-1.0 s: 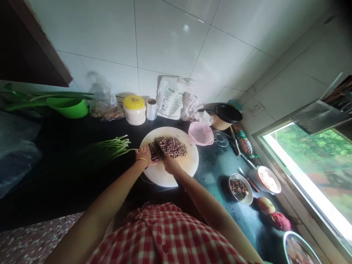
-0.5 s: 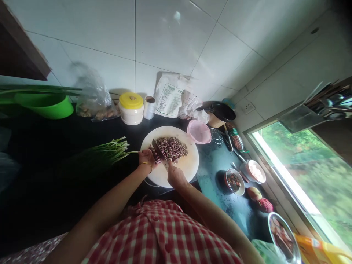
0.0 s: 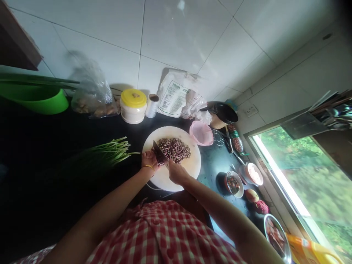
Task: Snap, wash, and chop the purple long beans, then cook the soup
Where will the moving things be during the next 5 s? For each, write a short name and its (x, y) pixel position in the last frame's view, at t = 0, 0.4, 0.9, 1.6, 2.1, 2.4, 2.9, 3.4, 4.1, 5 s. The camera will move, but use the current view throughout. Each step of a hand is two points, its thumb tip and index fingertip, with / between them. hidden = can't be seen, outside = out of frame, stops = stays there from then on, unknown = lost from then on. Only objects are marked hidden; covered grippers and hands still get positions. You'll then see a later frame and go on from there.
kitchen cleaver: (159, 153) (158, 149) (159, 153) (162, 149) (165, 153) (164, 159) (157, 152) (164, 156) (177, 167) (178, 171)
bunch of purple long beans: (157, 159) (157, 159) (156, 162) (160, 162) (161, 163) (159, 164) (158, 164) (158, 163) (159, 165) (163, 166)
left hand: (159, 165)/(155, 155) (159, 165)/(154, 156) (159, 165)/(152, 153) (166, 170)/(158, 153) (165, 169)/(156, 153) (162, 170)/(155, 157) (160, 168)/(154, 158) (163, 163)/(154, 153) (158, 154)/(158, 149) (164, 173)/(163, 165)
right hand: (174, 172)/(169, 166) (168, 166)/(166, 160) (167, 170)/(167, 164) (168, 165)/(168, 160) (175, 170)/(173, 163) (176, 180)/(173, 171) (171, 170)/(168, 165) (176, 172)/(174, 168) (188, 181)/(186, 181) (190, 185)/(187, 184)

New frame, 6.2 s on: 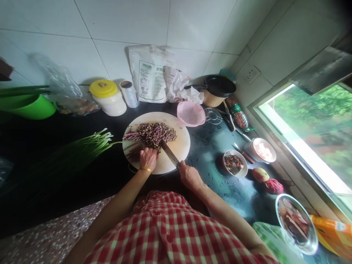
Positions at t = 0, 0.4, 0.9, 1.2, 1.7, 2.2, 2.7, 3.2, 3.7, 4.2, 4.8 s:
kitchen cleaver: (170, 153) (162, 157) (155, 156) (154, 153) (147, 148) (143, 145) (142, 146) (138, 144) (139, 142) (140, 146) (137, 144)
bunch of purple long beans: (151, 152) (141, 153) (143, 155) (142, 153) (140, 152) stops
left hand: (158, 155)/(157, 156) (139, 148)/(137, 149) (148, 160)/(142, 147) (146, 158)/(142, 147) (144, 157)/(142, 149) (143, 154)/(143, 149) (142, 155)/(142, 150) (142, 155)/(143, 153) (141, 156)/(141, 152) stops
right hand: (180, 168)/(181, 167) (175, 170)/(174, 168) (168, 171)/(166, 169) (165, 167)/(164, 166) (158, 160)/(157, 157) (159, 159)/(155, 154) (154, 159)/(154, 155) (153, 158)/(150, 154) (152, 156)/(152, 153) (153, 159)/(153, 157) (151, 159)/(148, 155)

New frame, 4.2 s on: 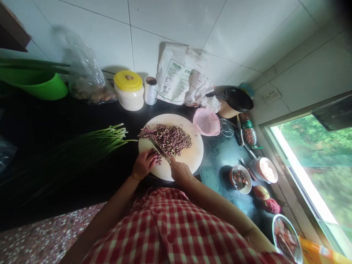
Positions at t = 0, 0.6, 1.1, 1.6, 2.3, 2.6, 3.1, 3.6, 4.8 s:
kitchen cleaver: (160, 150) (156, 147) (157, 146) (158, 154) (152, 147) (158, 149) (154, 153) (157, 149) (155, 157)
bunch of purple long beans: (156, 155) (156, 154) (156, 159) (156, 157) (156, 157) (157, 158) (157, 160) (157, 160) (155, 163)
right hand: (172, 166)/(171, 163) (171, 166)/(167, 160) (168, 160)/(167, 157) (172, 169)/(170, 166) (168, 162)/(165, 158) (173, 164)/(170, 160) (172, 168)/(169, 164) (171, 163)/(169, 160) (170, 173)/(168, 170)

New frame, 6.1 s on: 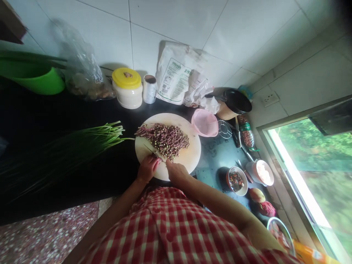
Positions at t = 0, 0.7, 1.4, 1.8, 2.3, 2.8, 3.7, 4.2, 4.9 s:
kitchen cleaver: (155, 153) (153, 155) (152, 156) (149, 152) (153, 159) (162, 153) (167, 158) stops
bunch of purple long beans: (142, 132) (142, 132) (142, 132) (142, 132) (144, 132) (148, 137) (151, 157) stops
left hand: (158, 162)/(160, 160) (156, 162)/(158, 160) (154, 164)/(156, 161) (154, 163)/(156, 161) (143, 137)/(143, 128) (148, 139)/(149, 135) (150, 146)/(153, 145) (147, 144)/(150, 144) (147, 137)/(145, 139)
right hand: (170, 169)/(168, 166) (170, 171)/(166, 167) (168, 171)/(166, 169) (165, 166)/(163, 163) (163, 171)/(164, 169) (172, 166)/(171, 164) (179, 170)/(179, 170) stops

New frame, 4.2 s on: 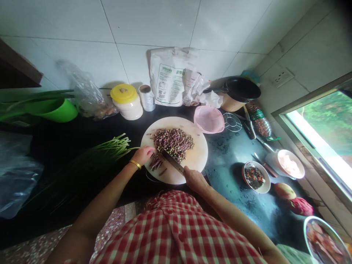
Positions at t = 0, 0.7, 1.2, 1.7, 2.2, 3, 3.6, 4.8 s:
kitchen cleaver: (173, 161) (173, 162) (173, 162) (176, 164) (177, 165) (172, 164) (174, 167) (157, 157)
left hand: (151, 151)/(155, 150) (151, 144)/(149, 146) (151, 156)/(149, 153) (162, 156)/(163, 156) (166, 157)/(163, 159) (162, 167)/(156, 155) (158, 167)/(158, 160) (158, 168)/(157, 162)
right hand: (185, 173)/(185, 173) (186, 173)/(185, 173) (186, 174)/(186, 174) (187, 176)/(187, 177) (189, 179)/(189, 179) (184, 178)/(184, 177) (185, 182)/(186, 181) (170, 172)/(170, 170)

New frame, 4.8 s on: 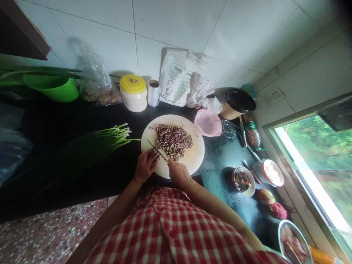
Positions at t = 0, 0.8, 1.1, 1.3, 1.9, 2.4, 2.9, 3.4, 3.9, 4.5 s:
kitchen cleaver: (158, 150) (154, 144) (155, 150) (154, 149) (157, 144) (155, 148) (156, 144) (153, 147) (154, 149) (149, 145)
right hand: (169, 166)/(169, 164) (167, 160)/(164, 157) (167, 166)/(166, 163) (166, 166)/(165, 163) (168, 159)/(167, 157) (167, 164)/(166, 162) (166, 158)/(166, 157) (165, 165)/(164, 161) (166, 165)/(165, 162) (162, 161)/(160, 157)

